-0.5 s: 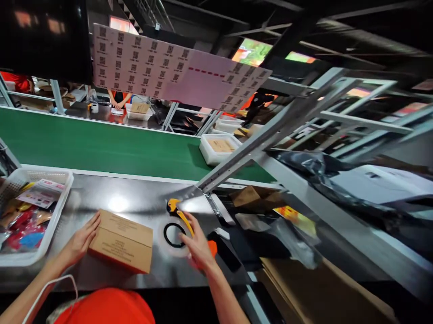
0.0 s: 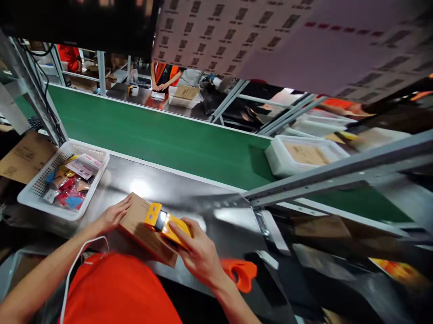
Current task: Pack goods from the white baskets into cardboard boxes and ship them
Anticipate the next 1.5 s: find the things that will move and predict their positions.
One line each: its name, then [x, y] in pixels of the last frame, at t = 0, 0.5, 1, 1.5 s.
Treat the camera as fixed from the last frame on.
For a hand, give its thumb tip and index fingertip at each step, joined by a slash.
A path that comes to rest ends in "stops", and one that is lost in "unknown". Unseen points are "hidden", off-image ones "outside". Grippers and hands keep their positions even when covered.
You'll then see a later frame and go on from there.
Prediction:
yellow tape dispenser with tape roll: [166, 226] [164, 230] [157, 225] [148, 219]
left hand: [127, 212]/[134, 203] [137, 206]/[142, 215] [142, 207]/[141, 215] [115, 188]/[113, 198]
right hand: [185, 242]/[167, 223] [183, 245]/[164, 228] [173, 245]/[155, 222] [158, 231]/[146, 215]

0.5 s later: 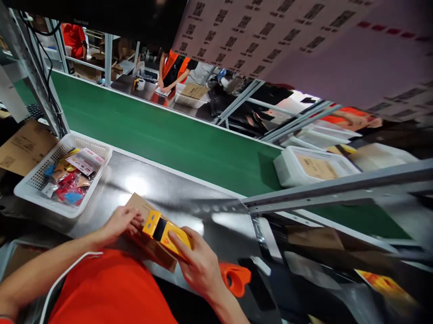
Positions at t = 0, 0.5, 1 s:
yellow tape dispenser with tape roll: [166, 235] [160, 229] [150, 222]
left hand: [140, 208]/[143, 217] [145, 210]/[142, 217] [117, 187]/[114, 197]
right hand: [185, 251]/[167, 233] [174, 251]/[157, 226] [160, 235]/[148, 218]

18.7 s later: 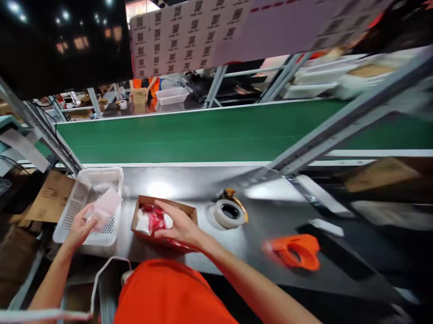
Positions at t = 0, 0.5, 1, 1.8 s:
small brown cardboard box: [164, 224] [173, 230] stops
red and multicolored plastic packets: [156, 221] [174, 236] [177, 230] [176, 238]
pale pink paper slip: [106, 206] [176, 213] [209, 197] [213, 224]
small clear plastic packet: [97, 217] [153, 213] [160, 228] hidden
left hand: [100, 214]/[99, 203] [159, 215]/[163, 204] [156, 229]/[170, 218] [190, 241]/[199, 243]
right hand: [163, 234]/[158, 208] [191, 207]/[182, 206] [223, 202]/[215, 194] [205, 229]/[202, 218]

